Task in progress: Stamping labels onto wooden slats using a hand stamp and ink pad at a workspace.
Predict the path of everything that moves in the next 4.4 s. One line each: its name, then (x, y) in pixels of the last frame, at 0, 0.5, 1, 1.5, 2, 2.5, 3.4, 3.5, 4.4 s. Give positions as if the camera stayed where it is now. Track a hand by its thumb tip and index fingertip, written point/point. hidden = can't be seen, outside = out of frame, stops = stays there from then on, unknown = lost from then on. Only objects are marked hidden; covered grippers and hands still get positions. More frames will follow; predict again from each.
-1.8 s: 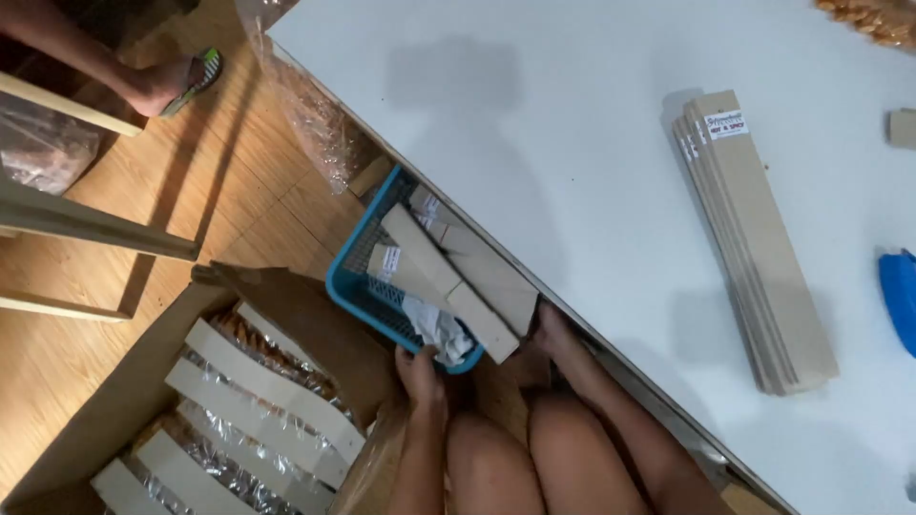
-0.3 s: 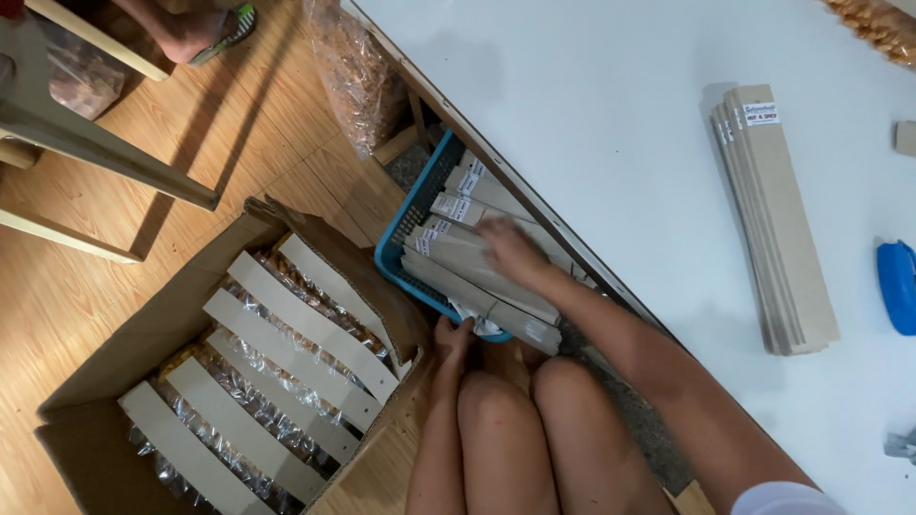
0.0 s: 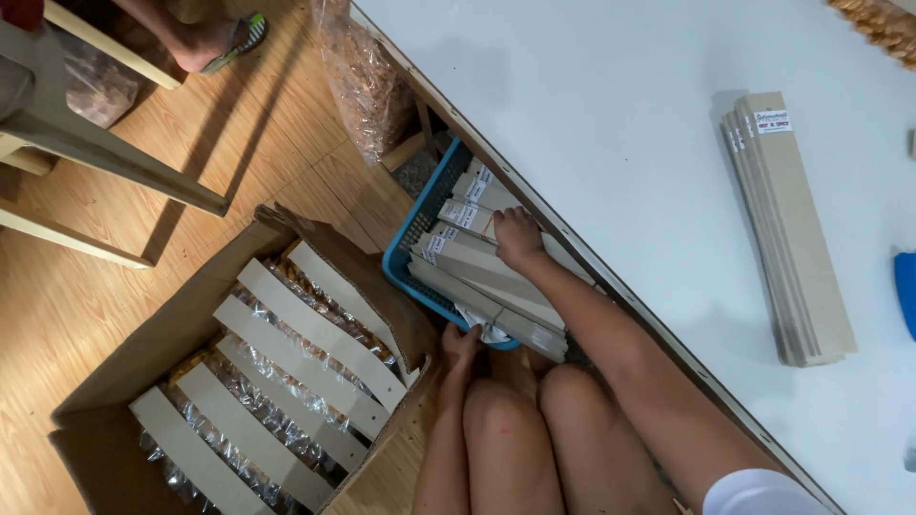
blue plastic basket: (465, 250) (453, 258) (455, 241) (452, 235) (453, 246) (471, 249) (477, 204) (481, 189) hidden
thick bundle of labelled slats: (508, 243) (475, 232) (562, 309) (605, 330) (641, 303) (646, 303) (811, 288) (836, 281) (698, 233)
orange rubber band: hidden hidden (563, 320) (642, 354) (681, 333) (681, 328) (847, 303) (872, 313) (707, 163)
left hand: (479, 325)/(467, 322) (482, 323)/(468, 320) (483, 321)/(483, 320) (478, 317)/(470, 312) (501, 320)/(490, 308) (526, 330)/(508, 316) (492, 247)/(488, 258) (502, 217)/(494, 226) (503, 232)/(499, 229)
right hand: (499, 246)/(498, 215) (487, 261)/(504, 207) (600, 335)/(517, 311) (596, 355)/(655, 292) (644, 323)/(712, 275) (643, 324)/(710, 270) (762, 303)/(873, 269) (787, 306)/(900, 277) (683, 189)/(721, 162)

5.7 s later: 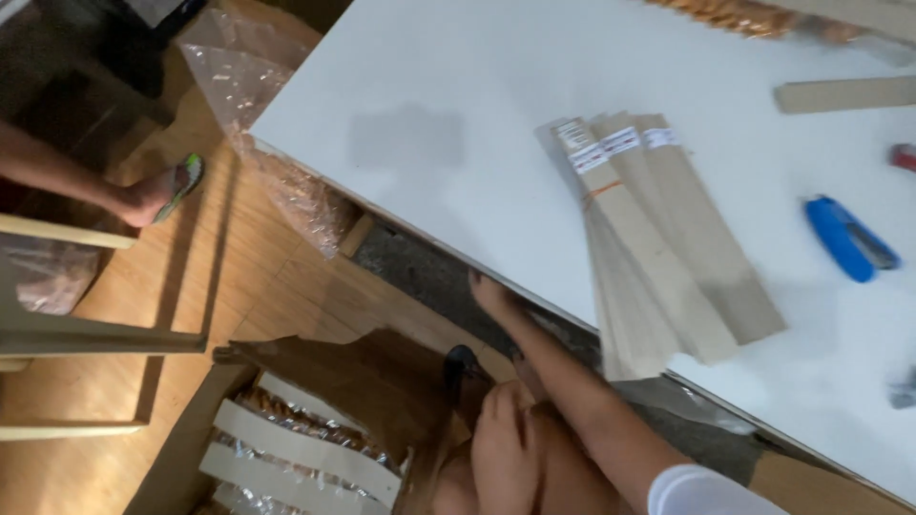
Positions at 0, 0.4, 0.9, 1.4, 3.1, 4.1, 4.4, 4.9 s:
thick bundle of labelled slats: (637, 257) (637, 257) (634, 236) (649, 290) (766, 379) (700, 325) (705, 326) (747, 323)
loose stack of labelled slats: (701, 236) (701, 236) (671, 225) (783, 105) (812, 16) stops
orange rubber band: (603, 190) (603, 190) (606, 186) (617, 230) (786, 381) (725, 504) outside (781, 421)
left hand: (525, 416)/(518, 387) (530, 400)/(507, 368) (671, 231)/(590, 195) (675, 294)/(598, 239) (801, 373)/(796, 365) outside outside (778, 423)/(749, 404)
right hand: (468, 266)/(480, 255) (690, 377)/(683, 366) (637, 217)/(678, 181) (775, 118)/(796, 39) (791, 340)/(728, 302) (695, 224)/(695, 231) (699, 226)/(719, 214) (809, 445)/(794, 418)

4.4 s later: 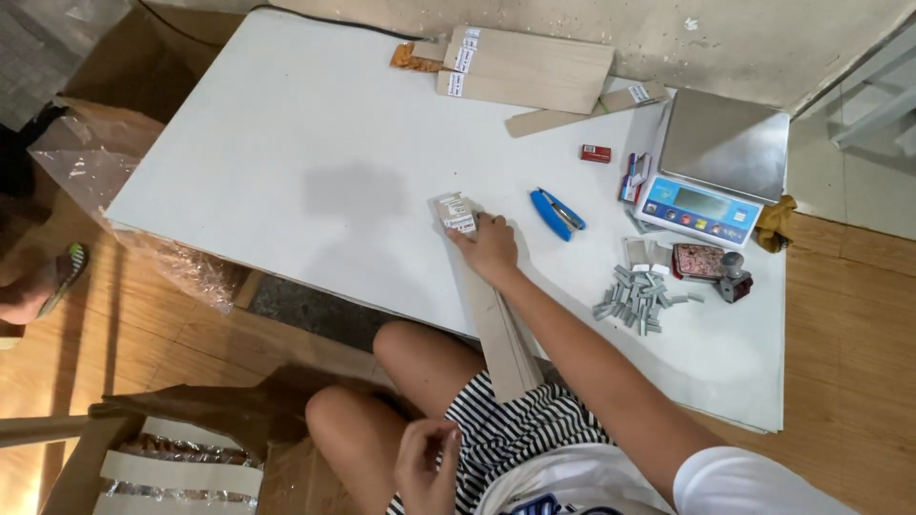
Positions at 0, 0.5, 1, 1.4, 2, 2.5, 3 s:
thick bundle of labelled slats: (490, 298) (488, 288) (488, 288) (488, 288) (488, 290) (455, 272) (444, 288)
orange rubber band: (449, 433) (460, 341) (541, 302) (620, 140) (616, 121) stops
left hand: (451, 426)/(455, 428) (459, 343)/(447, 337) (503, 337)/(499, 336) (490, 301)/(455, 283) (489, 269)/(481, 266) (472, 280)/(436, 260) (462, 282)/(433, 251)
right hand: (449, 228)/(475, 216) (470, 351)/(462, 337) (559, 279)/(559, 276) (623, 151)/(615, 144) (497, 297)/(493, 270) (510, 314)/(491, 287) (528, 280)/(513, 274)

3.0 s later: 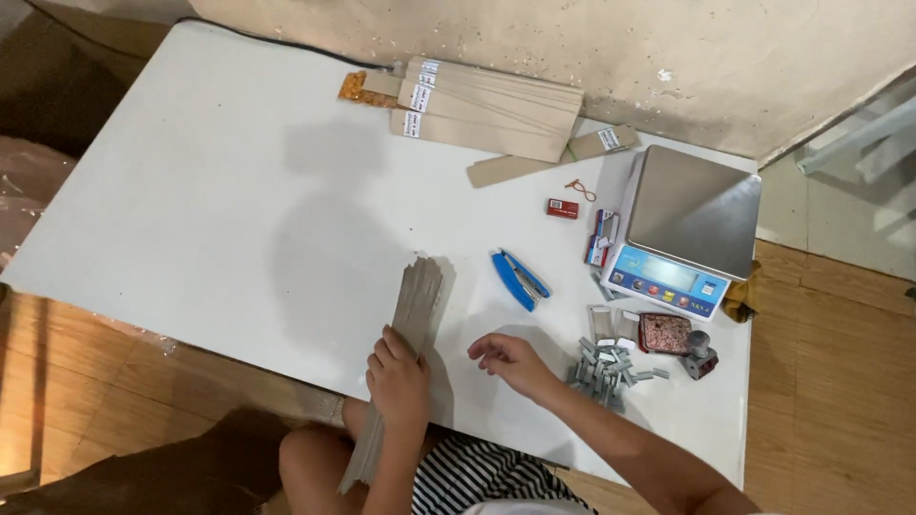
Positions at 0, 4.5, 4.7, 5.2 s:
thick bundle of labelled slats: (396, 369) hidden (325, 387) (383, 381)
right hand: (486, 360)/(470, 353) (498, 132)/(501, 93) (466, 232)/(461, 197) (505, 351)/(496, 337)

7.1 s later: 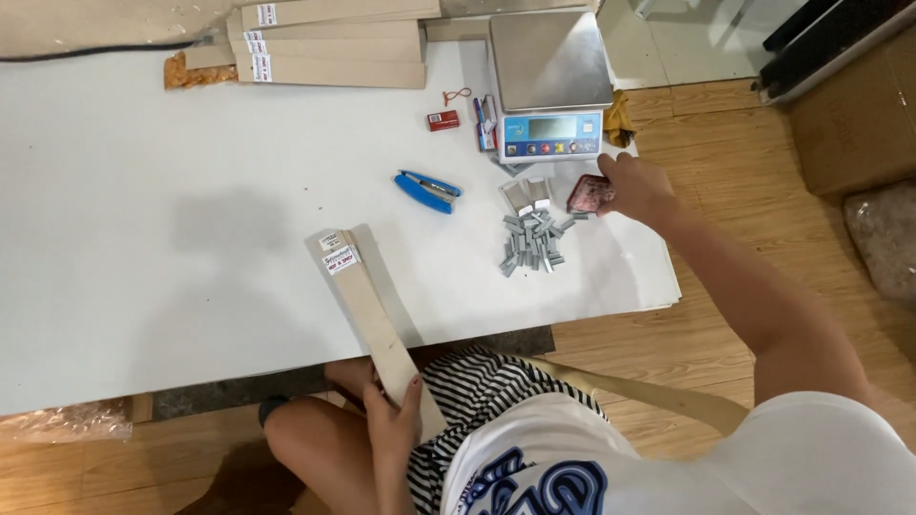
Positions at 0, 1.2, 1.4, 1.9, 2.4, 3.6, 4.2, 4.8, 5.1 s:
red ink pad tin: (588, 195) (444, 255) (439, 255) (430, 250) stops
grey-handled hand stamp: (618, 189) (468, 222) (461, 244) (459, 165) (389, 312) (351, 397) (350, 408) (353, 425) (353, 434)
left hand: (414, 378)/(375, 361) (407, 297)/(348, 272) (393, 305)/(351, 260) (392, 290)/(338, 262) (408, 336)/(376, 315) (347, 415)/(312, 408) (355, 426)/(317, 422) (358, 447)/(324, 439) (357, 452)/(325, 449)
right hand: (598, 216)/(608, 176) (446, 247)/(442, 231) (454, 280)/(429, 246) (434, 174)/(425, 167) (363, 269)/(352, 282) (378, 386)/(357, 359) (369, 399)/(350, 374) (359, 405)/(347, 392) (359, 415)/(348, 396)

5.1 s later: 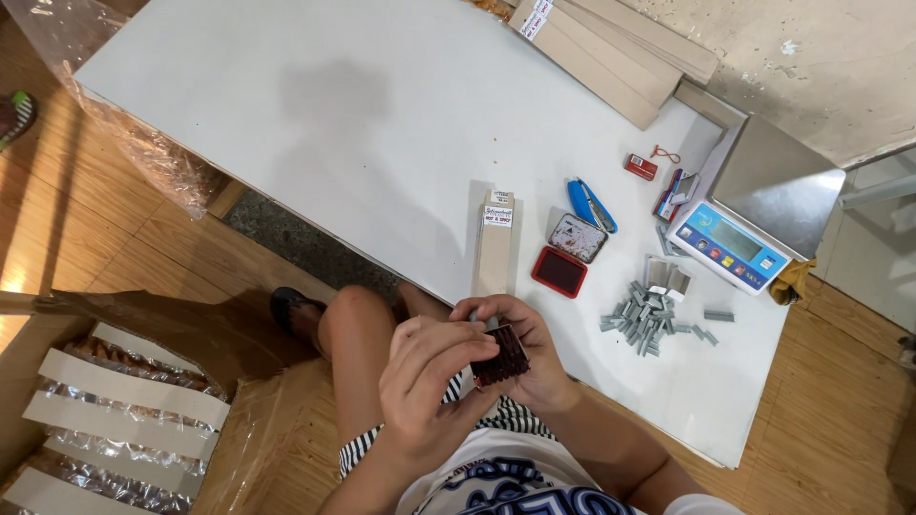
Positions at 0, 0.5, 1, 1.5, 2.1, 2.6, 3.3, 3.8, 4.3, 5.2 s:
grey-handled hand stamp: (498, 353) (499, 365) (500, 375) (494, 389) (497, 370) (551, 279) (560, 261) (547, 239) (544, 232) (513, 210)
left hand: (509, 370)/(491, 348) (509, 377)/(495, 354) (500, 387)/(500, 366) (518, 397)/(510, 357) (494, 395)/(483, 356) (490, 323)/(470, 271) (518, 276)/(502, 232) (505, 266)/(489, 229) (503, 270)/(488, 243) (503, 270)/(486, 240)
right hand: (483, 342)/(482, 321) (486, 347)/(482, 329) (492, 350)/(480, 337) (480, 357)/(473, 339) (485, 357)/(474, 331) (560, 281)/(566, 255) (557, 256)/(560, 246) (543, 236)/(544, 225) (544, 229)/(546, 218) (511, 208)/(513, 200)

